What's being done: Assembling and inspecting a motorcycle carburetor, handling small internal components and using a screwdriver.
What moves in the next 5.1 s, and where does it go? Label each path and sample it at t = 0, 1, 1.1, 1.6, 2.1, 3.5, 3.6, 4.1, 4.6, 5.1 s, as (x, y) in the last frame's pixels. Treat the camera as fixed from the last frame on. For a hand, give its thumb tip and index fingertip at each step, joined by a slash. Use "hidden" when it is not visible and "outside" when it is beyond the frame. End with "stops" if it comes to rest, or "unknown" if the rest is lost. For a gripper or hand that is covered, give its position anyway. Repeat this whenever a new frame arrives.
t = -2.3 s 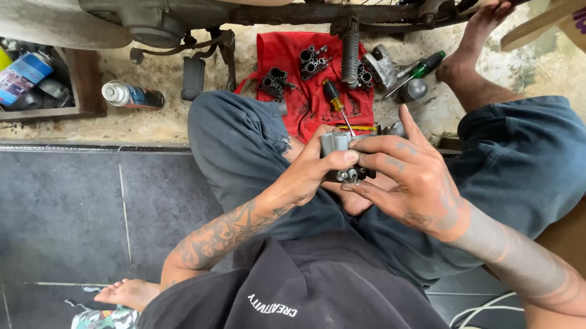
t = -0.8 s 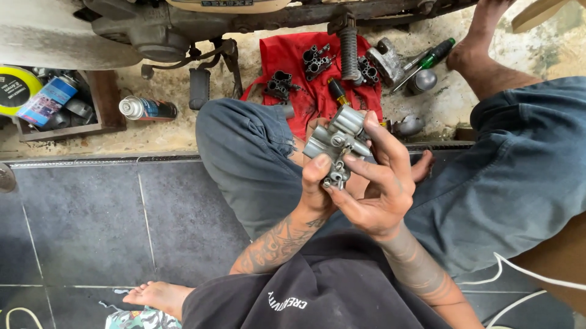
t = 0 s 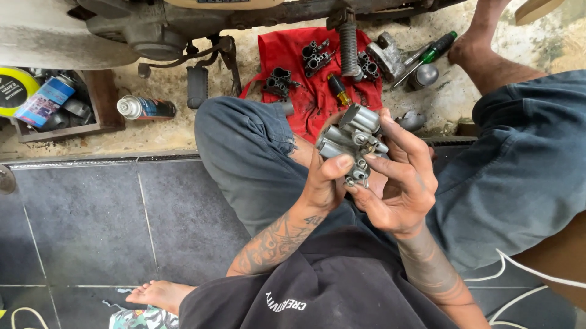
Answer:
silver carburetor body: (353, 143) (365, 143) (364, 141) (343, 140) (340, 159) (322, 135) (321, 134) (318, 130) (308, 114) (294, 107)
small metal wire clip: hidden hidden hidden (368, 182) hidden (364, 156) (363, 154) (358, 148) hidden hidden
left hand: (347, 156)/(351, 114) (363, 159)/(372, 123) (360, 158)/(365, 127) (354, 164)/(328, 120) (364, 190)/(315, 132) (357, 153)/(298, 117) (356, 150)/(298, 117) (352, 146)/(299, 117) (321, 125)/(303, 108) (293, 112)/(286, 109)
right hand: (356, 184)/(371, 158) (366, 181)/(384, 161) (365, 180)/(384, 160) (395, 187)/(399, 161) (378, 186)/(387, 183) (360, 161)/(360, 163) (360, 161)/(362, 161) (351, 154)/(352, 161) (411, 122)/(385, 151) (363, 123)/(373, 113)

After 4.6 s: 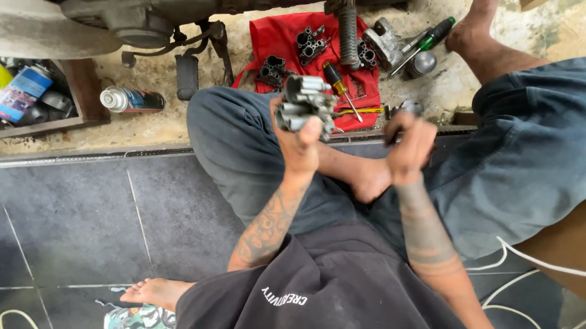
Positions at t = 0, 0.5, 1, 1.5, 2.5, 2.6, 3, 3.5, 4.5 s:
silver carburetor body: (306, 107) (289, 99) (288, 95) (297, 96) (321, 95) stops
yellow and black screwdriver: (336, 81) (336, 81) (336, 81) (336, 79) (430, 117) (427, 119) (412, 130) (402, 136) (391, 121)
left hand: (320, 119)/(300, 101) (288, 105)/(281, 101) (289, 100)/(284, 96) (300, 99)/(295, 95) (327, 98)/(315, 98) (327, 98)/(314, 98) (326, 98)/(314, 97) (326, 99)/(313, 98) (333, 106)/(318, 99)
right hand: (411, 114)/(384, 143) (359, 113)/(368, 102) (361, 108)/(366, 99) (344, 91)/(347, 83) (391, 101)/(427, 82) (387, 102)/(423, 81) (386, 105)/(421, 85) (382, 108)/(419, 86) (389, 105)/(426, 85)

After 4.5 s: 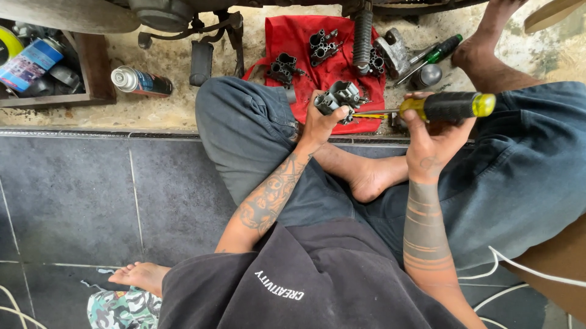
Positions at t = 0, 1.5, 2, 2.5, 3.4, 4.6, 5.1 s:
yellow and black screwdriver: (435, 107) (421, 112) (455, 111) hidden (442, 115) (428, 97) (415, 92)
right hand: (406, 110)/(444, 93) (382, 116)/(458, 98) (396, 110)/(481, 116) (401, 134)/(451, 108) (416, 121)/(493, 90) (423, 132)/(472, 115) (413, 131)/(463, 116)

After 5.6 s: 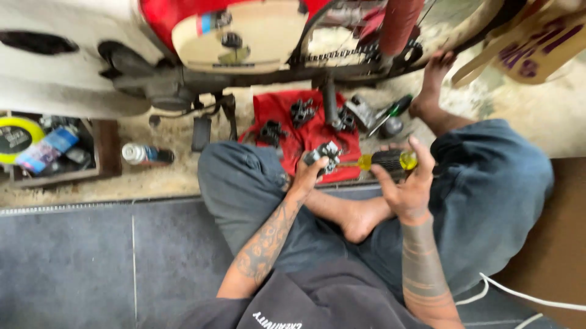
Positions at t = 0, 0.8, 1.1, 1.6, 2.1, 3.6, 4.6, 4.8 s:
right hand: (372, 166)/(415, 138) (369, 167)/(397, 126) (368, 171)/(395, 131) (383, 152)/(419, 120) (384, 167)/(394, 138) (374, 165)/(414, 133) (373, 169)/(399, 139) (382, 175)/(393, 139)

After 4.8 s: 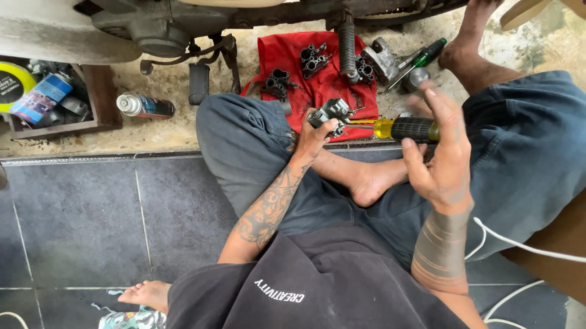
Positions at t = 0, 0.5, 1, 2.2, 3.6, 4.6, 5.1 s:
yellow and black screwdriver: (404, 129) (403, 130) (402, 130) (417, 135) (409, 131) stops
right hand: (407, 137)/(427, 93) (384, 137)/(425, 91) (399, 137)/(424, 96) (423, 144)/(444, 116) (404, 140)/(436, 104) (427, 132)/(434, 113) (435, 133)/(443, 89)

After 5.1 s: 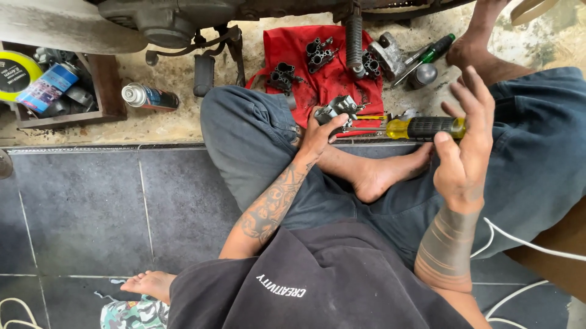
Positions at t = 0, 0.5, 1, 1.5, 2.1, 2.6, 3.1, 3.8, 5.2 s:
right hand: (444, 128)/(452, 84) (420, 120)/(462, 85) (431, 131)/(460, 85) (413, 129)/(446, 92) (425, 125)/(461, 83) (426, 130)/(452, 86) (425, 119)/(457, 88) (429, 122)/(448, 90) (412, 135)/(444, 113)

